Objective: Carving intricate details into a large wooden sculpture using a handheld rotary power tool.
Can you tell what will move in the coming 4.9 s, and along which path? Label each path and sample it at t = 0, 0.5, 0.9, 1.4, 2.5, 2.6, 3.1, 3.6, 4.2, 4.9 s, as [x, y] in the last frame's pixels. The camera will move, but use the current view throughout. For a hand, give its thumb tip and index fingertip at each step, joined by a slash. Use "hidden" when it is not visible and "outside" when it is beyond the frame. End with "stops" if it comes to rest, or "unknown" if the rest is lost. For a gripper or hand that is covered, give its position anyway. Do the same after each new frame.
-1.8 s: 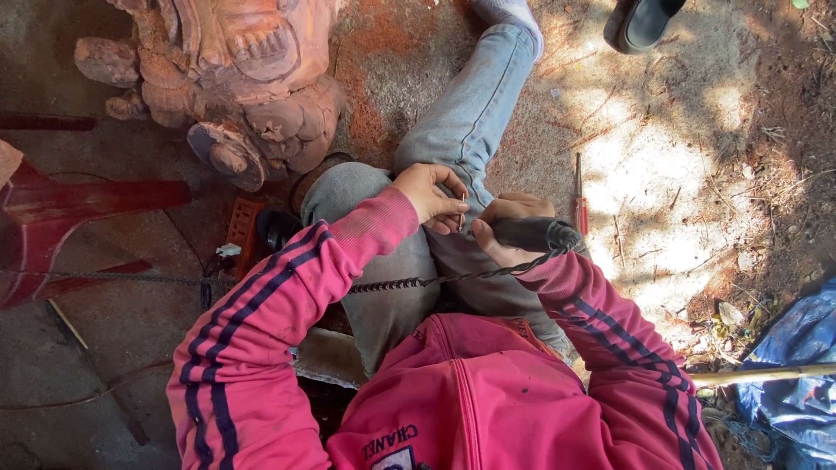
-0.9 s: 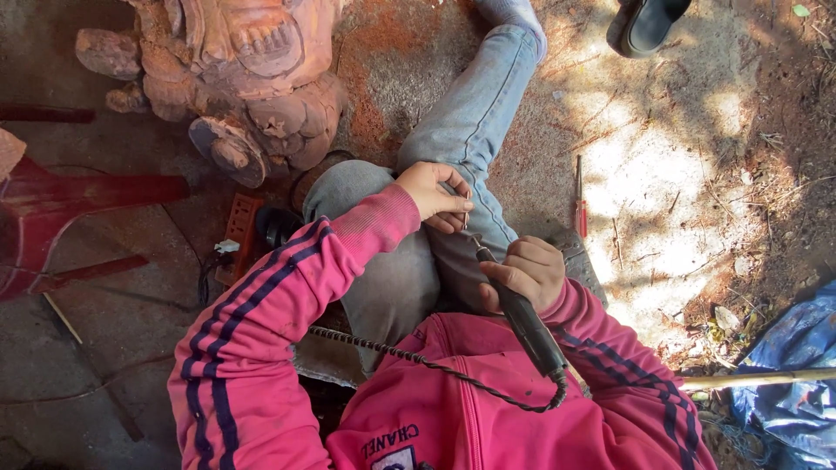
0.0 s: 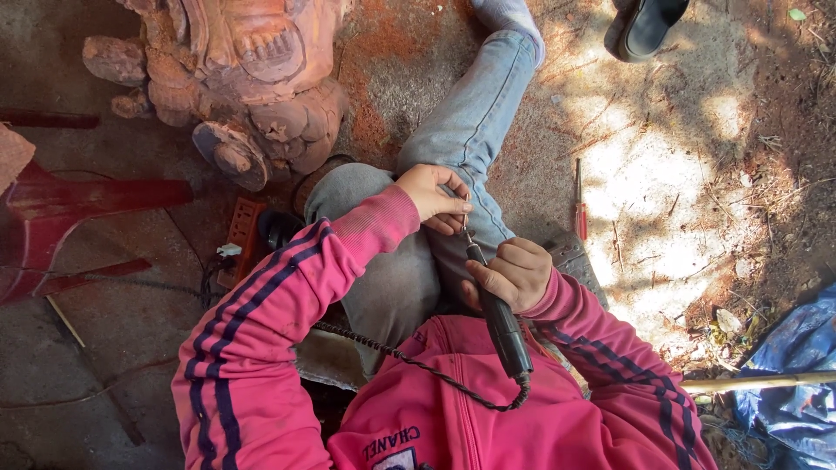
black corded rotary tool: [502, 321] [502, 320] [511, 310] [506, 312] [513, 313] [509, 316] [502, 320] [503, 318] [510, 316] [520, 307]

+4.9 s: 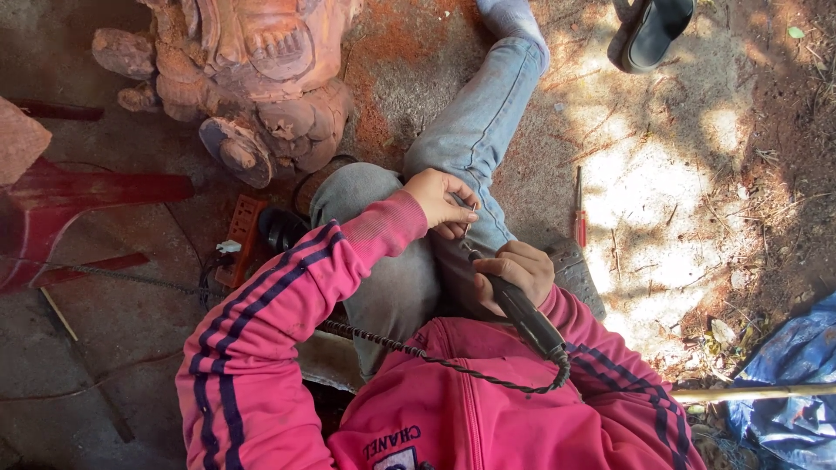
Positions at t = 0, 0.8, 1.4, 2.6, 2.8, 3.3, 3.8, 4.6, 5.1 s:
black corded rotary tool: [522, 309] [523, 316] [529, 301] [534, 301] [535, 295] [533, 287] [532, 289] [514, 324] [504, 324]
right hand: [474, 271]/[475, 266] [477, 278]/[478, 271] [480, 267]/[477, 259] [490, 265]/[485, 257] [490, 260]/[486, 255] [488, 255]/[487, 254] [485, 255]/[484, 255] [475, 284]/[478, 272] [467, 283]/[471, 268]

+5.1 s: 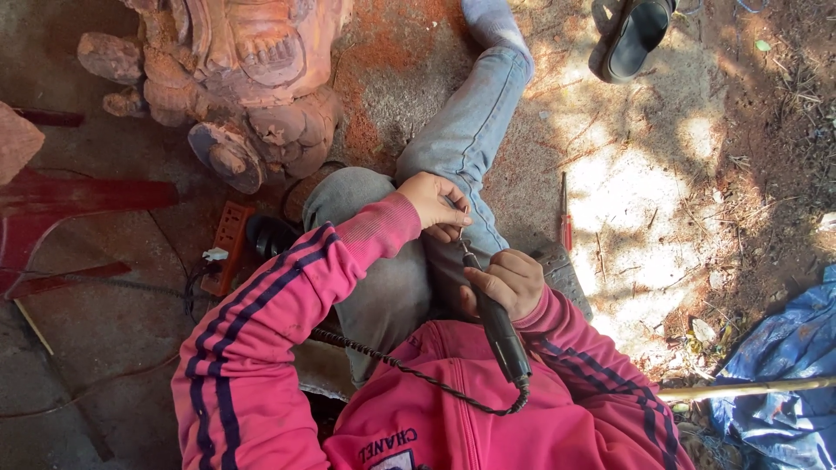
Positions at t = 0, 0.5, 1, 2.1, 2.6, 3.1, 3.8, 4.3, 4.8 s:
black corded rotary tool: [499, 326] [492, 319] [514, 311] [529, 303] [512, 318] [500, 321] [505, 307] [506, 309] [521, 285]
small metal carving bit: [462, 228] [456, 225] [450, 221] [448, 205] [454, 215] [455, 218] stops
left hand: [469, 223]/[465, 212] [461, 230]/[448, 215] [455, 212]/[454, 203] [459, 201]/[455, 186] [461, 207]/[459, 193] [461, 211]/[458, 197] [465, 216]/[460, 200] stops
right hand: [462, 286]/[466, 272] [459, 287]/[463, 269] [480, 273]/[486, 255] [495, 278]/[487, 249] [476, 283]/[473, 259] [464, 276]/[464, 260] [469, 268]/[468, 252] [465, 273]/[464, 256] [479, 257]/[476, 247]

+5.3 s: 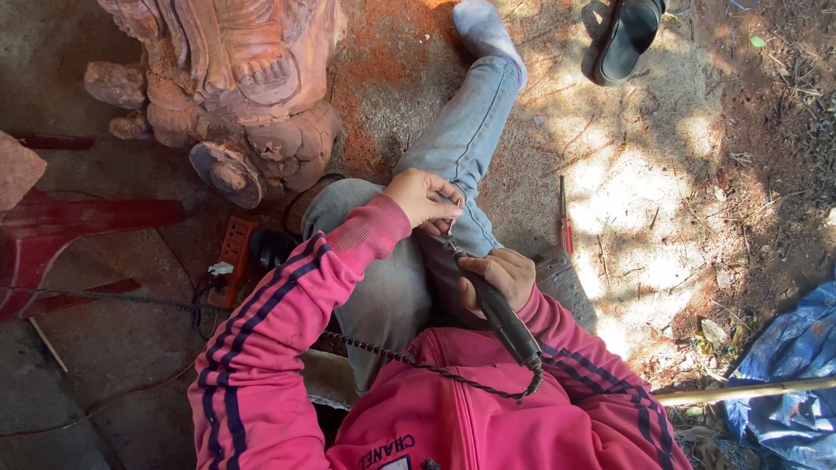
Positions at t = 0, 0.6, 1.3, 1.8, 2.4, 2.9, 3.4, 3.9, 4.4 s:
black corded rotary tool: [502, 312] [490, 320] [514, 301] [518, 286] [519, 289] [527, 278] [527, 289] [519, 285] [519, 283]
right hand: [461, 280]/[461, 261] [455, 279]/[458, 262] [468, 270]/[466, 256] [472, 260]/[468, 252] [471, 260]/[468, 255] [479, 250]/[476, 244] [480, 257]/[478, 252] [474, 258]/[470, 252] [470, 255]/[469, 251]

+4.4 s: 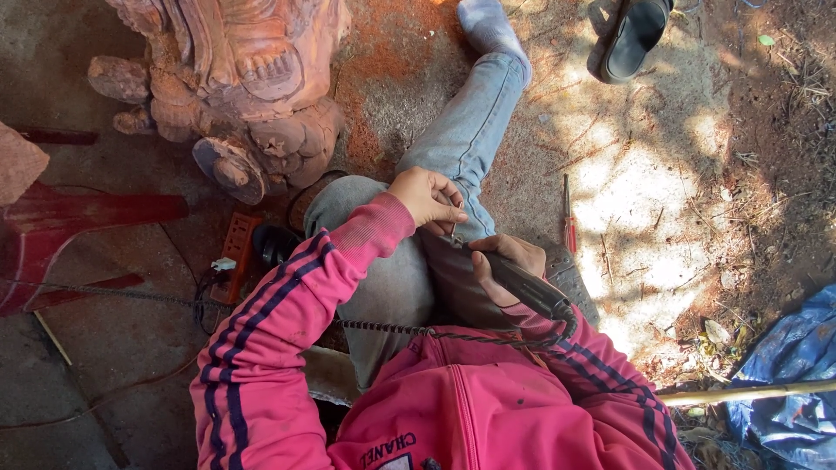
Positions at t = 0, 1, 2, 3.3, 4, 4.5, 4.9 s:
black corded rotary tool: [522, 282] [521, 311] [505, 316] [521, 292] [519, 295] [513, 305] [521, 285]
right hand: [474, 254]/[472, 249] [478, 273]/[477, 257] [468, 277]/[471, 258] [477, 263]/[475, 249] [472, 264]/[472, 252] [467, 273]/[470, 261] [476, 256]/[474, 249]

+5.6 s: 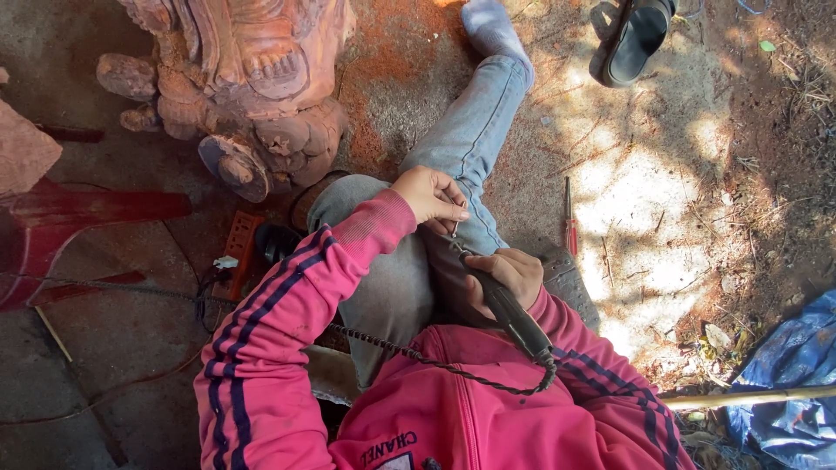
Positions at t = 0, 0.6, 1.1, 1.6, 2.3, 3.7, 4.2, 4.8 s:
black corded rotary tool: [512, 311] [516, 296] [521, 294] [534, 282] [525, 284] [502, 317] [513, 307] [517, 305]
right hand: [466, 277]/[468, 262] [472, 265]/[469, 256] [474, 264]/[471, 257] [486, 253]/[482, 245] [482, 256]/[479, 250] [463, 282]/[466, 263] [476, 270]/[478, 251] [477, 270]/[478, 251]

